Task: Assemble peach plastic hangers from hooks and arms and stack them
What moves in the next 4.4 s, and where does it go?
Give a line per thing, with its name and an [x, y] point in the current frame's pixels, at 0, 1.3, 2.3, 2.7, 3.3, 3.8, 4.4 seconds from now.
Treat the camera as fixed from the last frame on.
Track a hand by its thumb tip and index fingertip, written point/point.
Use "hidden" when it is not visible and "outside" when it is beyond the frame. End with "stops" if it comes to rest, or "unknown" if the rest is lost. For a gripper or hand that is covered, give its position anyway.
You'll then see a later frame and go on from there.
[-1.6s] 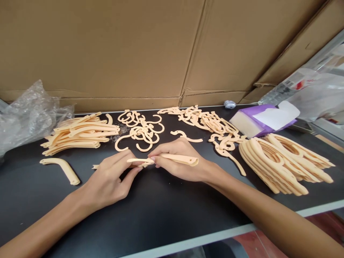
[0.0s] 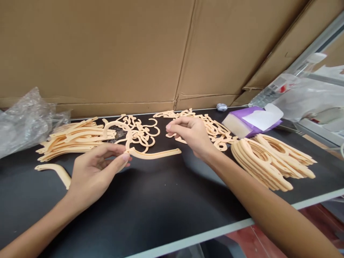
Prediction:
peach folding plastic hanger: [129, 149] [146, 150] [145, 148] [145, 148] [144, 152] [123, 168] [121, 164]
peach plastic hanger arm: [58, 171] [65, 180] [104, 155] [75, 164] [63, 168] stops
small peach hanger end piece: [181, 140] [181, 140] [181, 140] [177, 137] [179, 131] [174, 139] [172, 154]
left hand: [132, 156]/[126, 154] [45, 187]/[71, 176] [109, 158]/[112, 152] [82, 164]/[88, 156] [176, 155]/[175, 157] [157, 161]/[159, 166] [160, 160]/[157, 165]
right hand: [165, 127]/[167, 129] [159, 155]/[161, 158] [181, 133]/[178, 137] [178, 138]/[179, 138] [181, 133]/[183, 135] [172, 140]/[175, 140] [172, 156]/[173, 162]

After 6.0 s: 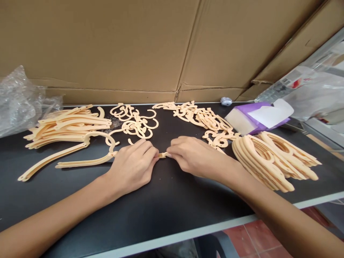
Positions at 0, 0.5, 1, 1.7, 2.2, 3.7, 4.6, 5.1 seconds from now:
peach folding plastic hanger: [112, 155] [112, 157] [112, 108] [168, 116] [166, 106] [112, 165] [114, 153] [117, 155]
small peach hanger end piece: [167, 154] [168, 151] [152, 161] [99, 194] [38, 137] [27, 176] [51, 150] [43, 158]
small peach hanger end piece: hidden hidden hidden hidden hidden [186, 127] [180, 134] [180, 151]
left hand: [156, 154]/[153, 158] [154, 155]/[155, 155] [153, 144]/[152, 139] [148, 138]/[140, 156] [144, 128]/[137, 158] [147, 158]/[154, 159] [157, 155]/[151, 158] [154, 155]/[151, 159]
right hand: [174, 153]/[174, 162] [172, 149]/[176, 159] [175, 130]/[173, 136] [173, 131]/[174, 110] [179, 120]/[177, 124] [185, 129]/[185, 133] [175, 133]/[177, 135] [177, 149]/[177, 154]

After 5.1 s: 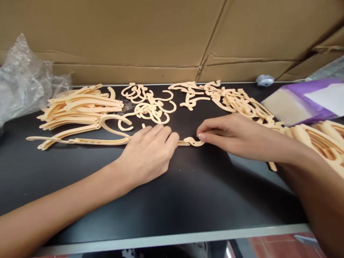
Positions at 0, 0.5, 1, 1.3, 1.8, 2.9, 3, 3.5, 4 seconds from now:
peach folding plastic hanger: [129, 140] [127, 141] [128, 143] [127, 143] [127, 141] [138, 77] [126, 96] [117, 97] [131, 104]
small peach hanger end piece: [49, 139] [48, 141] [55, 147] [67, 158] [50, 151] [24, 124] [36, 145] [41, 145] [17, 147]
small peach hanger end piece: [203, 140] [195, 142] [195, 143] [195, 141] [191, 142] hidden hidden [223, 97] [193, 86]
left hand: [171, 143]/[167, 148] [169, 143]/[166, 148] [174, 143]/[168, 149] [177, 143]/[166, 148] [176, 142]/[166, 148] [169, 120]/[168, 118] [167, 111]/[166, 114] [152, 103]/[155, 132] [162, 116]/[159, 143]
right hand: [199, 138]/[198, 144] [192, 143]/[199, 149] [193, 144]/[198, 151] [195, 141]/[198, 149] [197, 138]/[201, 148] [204, 109]/[204, 116] [198, 115]/[197, 121] [210, 103]/[217, 92] [195, 116]/[189, 113]

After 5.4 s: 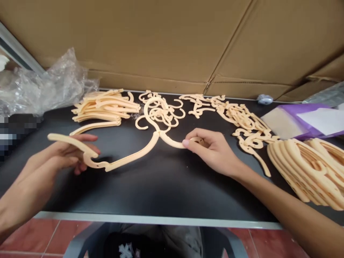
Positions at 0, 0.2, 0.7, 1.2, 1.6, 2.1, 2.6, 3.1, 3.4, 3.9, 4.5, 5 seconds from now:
peach folding plastic hanger: [159, 134] [156, 145] [156, 159] [156, 164] [165, 180] [169, 166] [170, 165] [180, 168] [224, 165] [230, 178] [233, 178] [248, 173]
small peach hanger end piece: [80, 146] [130, 156] [125, 153] [124, 150] [164, 150] [173, 146] [176, 151] hidden hidden hidden hidden hidden
small peach hanger end piece: [198, 140] [194, 147] [193, 156] [195, 160] [181, 165] [184, 162] [183, 168] [196, 180] [236, 181] [241, 192] [241, 192] [258, 191]
bunch of peach hanger end pieces: [250, 141] [250, 141] [250, 141] [250, 141] [250, 141] [250, 141] [250, 141] [250, 141] [250, 141] [250, 141] [236, 122] [240, 123]
left hand: [84, 158]/[97, 155] [132, 166]/[130, 151] [135, 166]/[139, 162] [127, 155]/[126, 150] [163, 174]/[166, 155] [168, 151]/[174, 147] [165, 147]/[168, 147] [167, 146]/[168, 143] [167, 146]/[168, 144] [167, 146]/[168, 142] stops
right hand: [183, 144]/[187, 150] [179, 150]/[185, 155] [187, 165]/[182, 158] [201, 163]/[192, 157] [191, 167]/[181, 163] [187, 170]/[181, 153] [178, 181]/[186, 165] [193, 187]/[196, 172] [231, 179]/[242, 174] [241, 166]/[245, 162] [225, 137]/[228, 131] [243, 178]/[243, 165]

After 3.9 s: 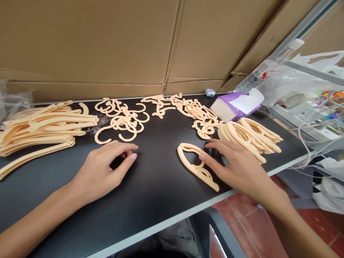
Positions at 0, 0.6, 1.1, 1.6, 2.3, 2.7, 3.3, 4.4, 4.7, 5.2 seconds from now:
peach folding plastic hanger: [197, 166] [199, 166] [208, 158] [208, 143] stops
peach plastic hanger arm: [33, 156] [33, 156] [33, 156] [33, 156] [33, 156] [62, 149] [102, 184] [134, 155] [130, 156] [127, 157]
small peach hanger end piece: [207, 176] [207, 176] [217, 171] [217, 164] [217, 155] stops
bunch of peach hanger end pieces: [205, 128] [192, 117] [196, 117] stops
peach plastic hanger hook: hidden hidden hidden hidden [143, 139] [149, 126] [145, 138] [150, 133] [154, 129] [154, 136]
left hand: [134, 156]/[137, 150] [134, 156]/[137, 149] [134, 156]/[136, 148] [133, 160]/[139, 157] [93, 146]/[98, 143] [59, 142]/[67, 147] [109, 155]/[114, 150] [120, 174]/[134, 187] [131, 172]/[139, 167] [119, 159]/[132, 153]
right hand: [202, 154]/[205, 149] [186, 132]/[188, 126] [205, 163]/[204, 152] [161, 146]/[159, 144] [145, 139]/[146, 141] [155, 124]/[152, 128] [147, 134]/[142, 136] [146, 135]/[139, 138] [154, 133]/[146, 137] [150, 139]/[142, 141]

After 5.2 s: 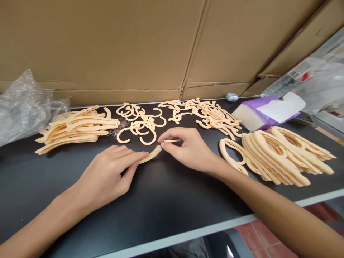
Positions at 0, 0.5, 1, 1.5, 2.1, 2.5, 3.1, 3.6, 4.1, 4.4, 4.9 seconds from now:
peach plastic hanger arm: [143, 160] [136, 158] [140, 159] [139, 160] [139, 158] [133, 162] [123, 161] [122, 163] [123, 161] [124, 162] [128, 160]
peach plastic hanger hook: [171, 141] [170, 141] [167, 138] [174, 141] [166, 132] [168, 133] [164, 137] [160, 152] [159, 145] [157, 144] [156, 144]
left hand: [136, 162]/[148, 156] [130, 162]/[145, 160] [138, 164]/[147, 163] [137, 164]/[147, 164] [146, 167]/[151, 165] [149, 169]/[150, 171] [142, 166]/[142, 170] [142, 166]/[143, 169] [140, 167]/[142, 170] [141, 167]/[143, 170] [142, 168]/[145, 171]
right hand: [166, 144]/[158, 146] [168, 145]/[160, 147] [168, 145]/[160, 147] [172, 148]/[166, 150] [170, 140]/[156, 129] [171, 139]/[157, 129] [153, 141]/[153, 146] [156, 150]/[154, 151] [149, 154]/[154, 155] [145, 154]/[151, 152] [146, 158]/[151, 155]

